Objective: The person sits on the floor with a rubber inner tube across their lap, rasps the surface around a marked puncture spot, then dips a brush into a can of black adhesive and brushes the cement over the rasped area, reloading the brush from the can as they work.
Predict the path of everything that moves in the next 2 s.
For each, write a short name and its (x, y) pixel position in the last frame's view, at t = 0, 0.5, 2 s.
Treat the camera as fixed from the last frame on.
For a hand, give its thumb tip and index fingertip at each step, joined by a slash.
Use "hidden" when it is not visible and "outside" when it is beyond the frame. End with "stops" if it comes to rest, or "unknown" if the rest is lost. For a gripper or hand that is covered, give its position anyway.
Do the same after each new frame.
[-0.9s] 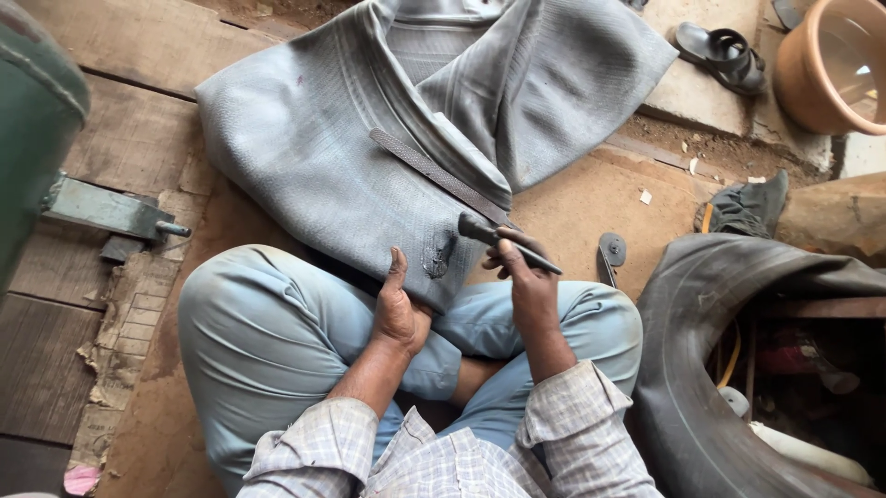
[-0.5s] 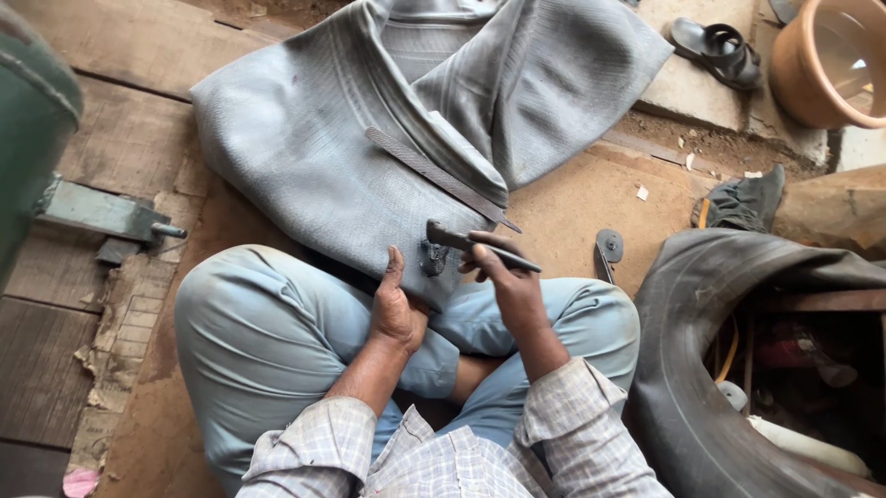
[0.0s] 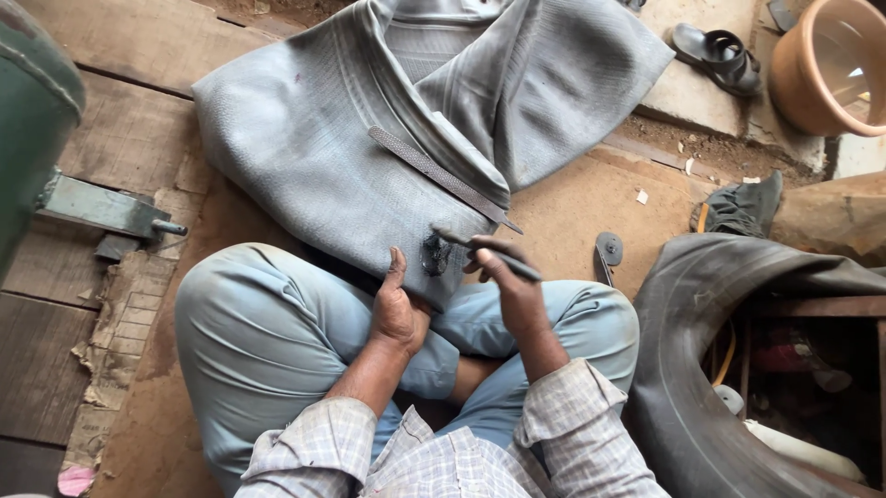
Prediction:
black-handled adhesive brush: (485, 253) (475, 267) (497, 276)
right hand: (484, 256)/(477, 241) (467, 266)/(465, 255) (487, 263)/(476, 270)

